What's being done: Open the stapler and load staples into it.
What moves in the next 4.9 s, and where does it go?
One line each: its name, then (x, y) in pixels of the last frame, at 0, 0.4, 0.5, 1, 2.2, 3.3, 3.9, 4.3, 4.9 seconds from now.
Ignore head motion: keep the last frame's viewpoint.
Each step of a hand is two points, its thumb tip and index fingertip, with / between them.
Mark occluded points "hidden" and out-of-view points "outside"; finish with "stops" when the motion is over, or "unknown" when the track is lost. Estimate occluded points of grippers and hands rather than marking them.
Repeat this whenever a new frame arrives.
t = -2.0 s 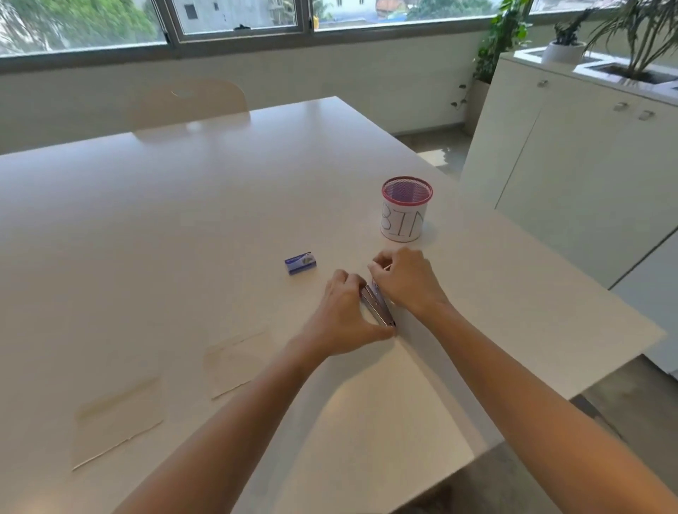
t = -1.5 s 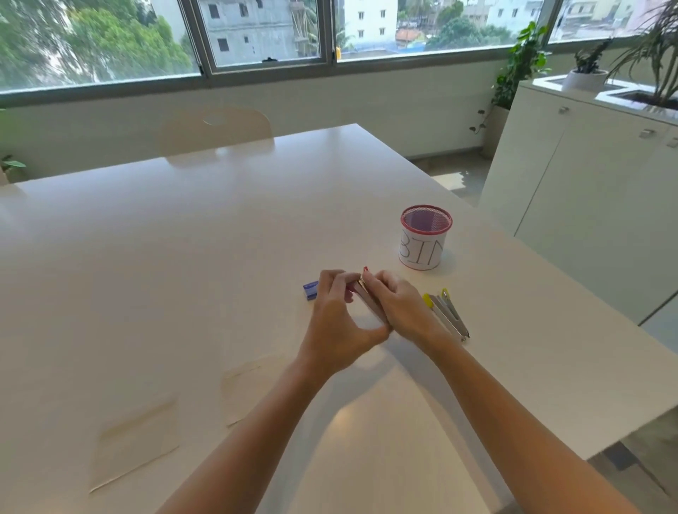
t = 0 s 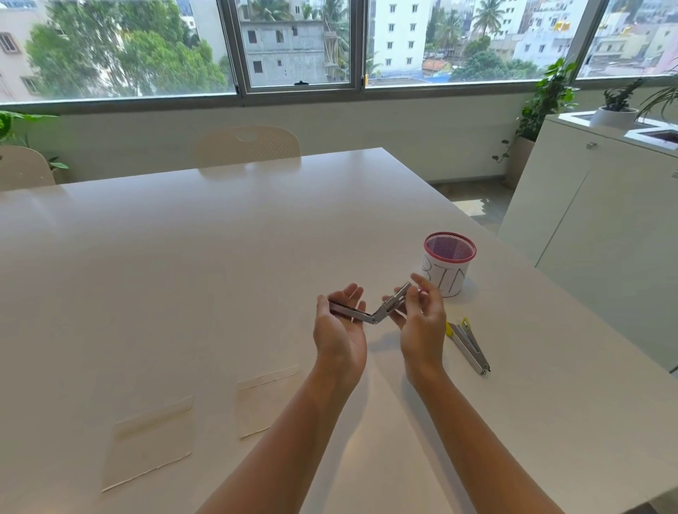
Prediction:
red and silver stapler: (374, 316) (393, 299) (392, 301) (381, 333) (371, 371) stops
left hand: (328, 298)/(346, 295) (355, 315)/(369, 305) (361, 316)/(382, 321) (376, 304)/(403, 337) (366, 314)/(387, 329) (359, 315)/(378, 331) stops
right hand: (416, 289)/(411, 277) (439, 280)/(433, 263) (438, 277)/(429, 261) (399, 278)/(382, 272) (372, 323)/(364, 326) (376, 319)/(365, 317) (371, 330)/(361, 323) (375, 318)/(365, 317) (366, 319)/(365, 318)

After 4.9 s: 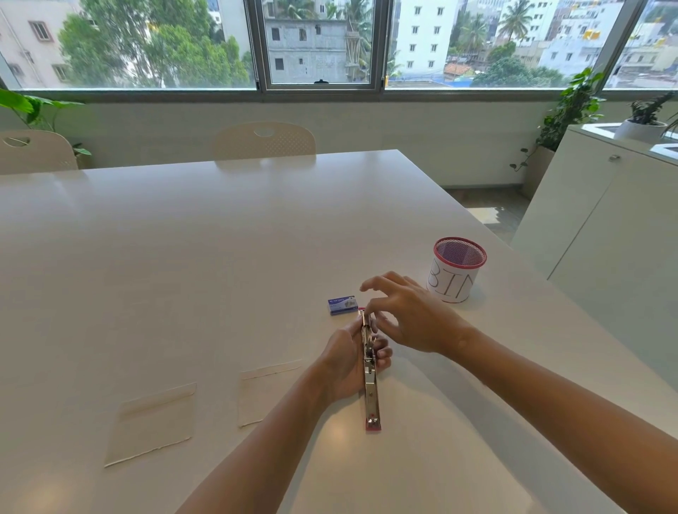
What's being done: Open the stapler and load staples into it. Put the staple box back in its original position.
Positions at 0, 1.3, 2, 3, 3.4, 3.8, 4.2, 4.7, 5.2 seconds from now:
red and silver stapler: (370, 369) (372, 373) (373, 374) (376, 376) (388, 374) stops
left hand: (366, 317)/(379, 335) (369, 320)/(384, 333) (368, 318)/(392, 331) (366, 317)/(399, 327) (375, 322)/(389, 330) (341, 316)/(325, 293) (337, 313)/(328, 297) stops
right hand: (371, 318)/(370, 317) (372, 340)/(371, 335) (465, 249)/(467, 244) (366, 309)/(364, 309) (376, 312)/(370, 311) (372, 316)/(366, 320) (364, 305)/(359, 303) (347, 301)/(357, 310) (352, 298)/(365, 311)

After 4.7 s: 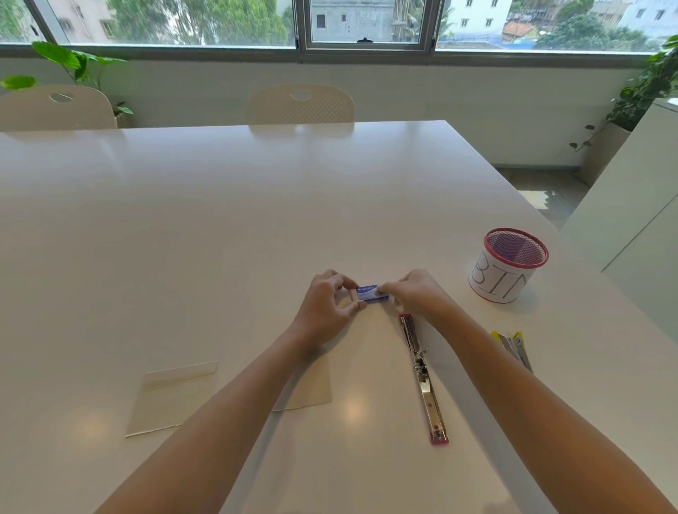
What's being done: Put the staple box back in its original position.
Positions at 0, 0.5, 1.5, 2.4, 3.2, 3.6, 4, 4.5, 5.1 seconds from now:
small blue staple box: (372, 294) (380, 294) hidden (377, 292) (377, 290) (369, 287) (369, 288) (370, 287) (359, 286)
left hand: (363, 300)/(358, 286) (361, 301)/(358, 287) (364, 301)/(354, 282) (355, 304)/(348, 285) (357, 298)/(353, 296) (355, 298)/(353, 297) (354, 297)/(353, 292) (356, 297)/(356, 285) (348, 299)/(337, 279)
right hand: (378, 289)/(388, 300) (384, 286)/(397, 302) (365, 287)/(374, 297) (400, 275)/(386, 278) (381, 296)/(385, 281) (376, 289)/(377, 275) (376, 294)/(376, 278) (375, 294)/(375, 278) (362, 292)/(362, 277)

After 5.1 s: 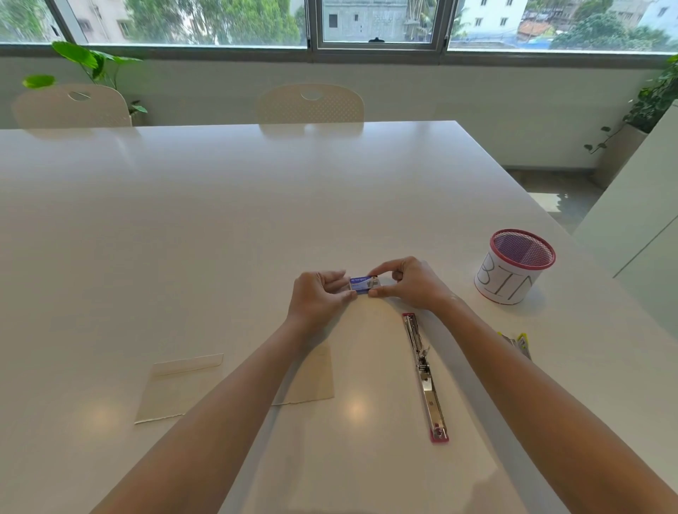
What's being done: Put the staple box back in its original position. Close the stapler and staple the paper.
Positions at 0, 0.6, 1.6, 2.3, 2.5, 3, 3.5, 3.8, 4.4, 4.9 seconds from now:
red and silver stapler: (425, 375) (425, 375) (428, 377) (413, 351) (404, 351) (402, 349) (402, 350) (400, 352) stops
thin strip of staples: hidden hidden hidden hidden (435, 288) (436, 294) (438, 299) (432, 306) (441, 312) hidden
left hand: (353, 297)/(342, 277) (355, 297)/(347, 279) (401, 303)/(402, 297) (429, 329)/(436, 333) (423, 339)/(433, 330) (417, 336)/(430, 319) (416, 332)/(431, 322) (416, 332)/(427, 324) stops
right hand: (367, 290)/(367, 276) (365, 291)/(365, 276) (404, 324)/(433, 325) (403, 285)/(418, 309) (432, 280)/(423, 291) (437, 301)/(428, 290) (419, 309)/(418, 298) (415, 313)/(415, 304) (412, 315)/(410, 310) (426, 319)/(413, 326)

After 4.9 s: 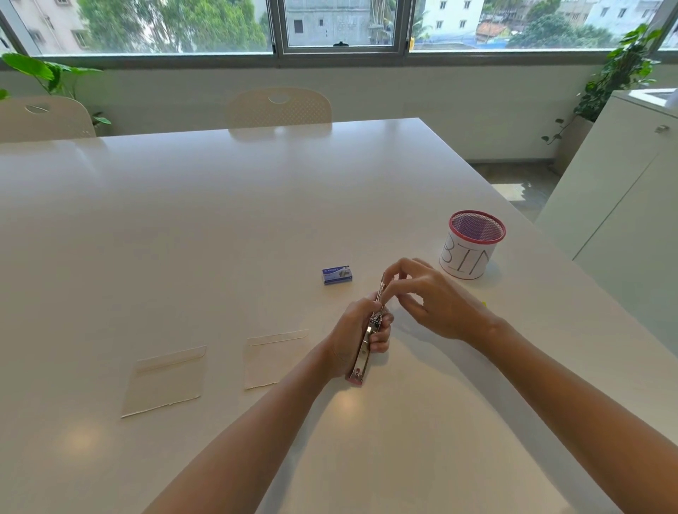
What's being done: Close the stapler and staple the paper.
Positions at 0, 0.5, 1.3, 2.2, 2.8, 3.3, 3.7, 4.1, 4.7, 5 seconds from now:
red and silver stapler: (371, 329) (370, 327) (372, 328) (369, 316) (372, 326) (370, 334) (367, 341) (371, 334) (370, 317) (368, 311)
left hand: (383, 303)/(392, 303) (393, 311)/(398, 298) (380, 297)/(398, 305) (385, 295)/(398, 306) (382, 302)/(385, 313) (391, 295)/(383, 320) (383, 309)/(381, 323) (389, 302)/(397, 318) (361, 283)/(383, 284) (362, 286)/(384, 284)
right hand: (394, 294)/(383, 302) (403, 282)/(390, 291) (410, 265)/(398, 267) (407, 277)/(395, 277) (410, 280)/(398, 280) (392, 289)/(393, 289) (389, 297)/(388, 299) (396, 285)/(391, 290) (383, 325)/(374, 313) (371, 344)/(372, 328)

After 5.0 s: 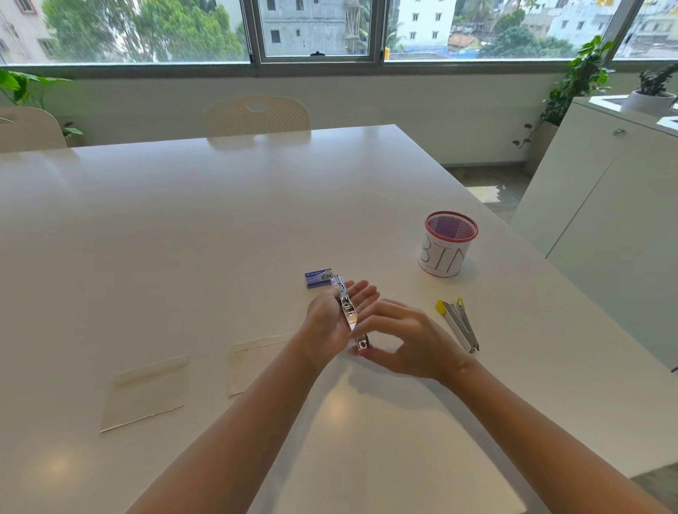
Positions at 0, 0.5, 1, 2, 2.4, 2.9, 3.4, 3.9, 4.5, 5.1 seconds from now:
red and silver stapler: (350, 312) (362, 298) (370, 301) (377, 315) (371, 309) (352, 303) (344, 303) (327, 313) (333, 315) (354, 313)
small beige paper: (251, 361) (251, 361) (251, 361) (251, 361) (251, 361) (251, 361) (251, 361) (254, 371) (254, 366) (291, 315)
left hand: (344, 288)/(365, 285) (340, 277)/(377, 280) (371, 276)/(391, 284) (380, 299)/(396, 310) (378, 293)/(387, 303) (362, 293)/(364, 300) (316, 319)/(305, 312) (270, 381)/(275, 320) (276, 378)/(258, 353) (299, 295)/(308, 293)
right hand: (353, 343)/(354, 327) (365, 271)/(366, 270) (369, 262)/(363, 272) (370, 278)/(363, 298) (368, 273)/(358, 294) (352, 277)/(348, 292) (344, 277)/(335, 288) (325, 286)/(316, 295) (327, 287)/(312, 298) (308, 302)/(318, 293)

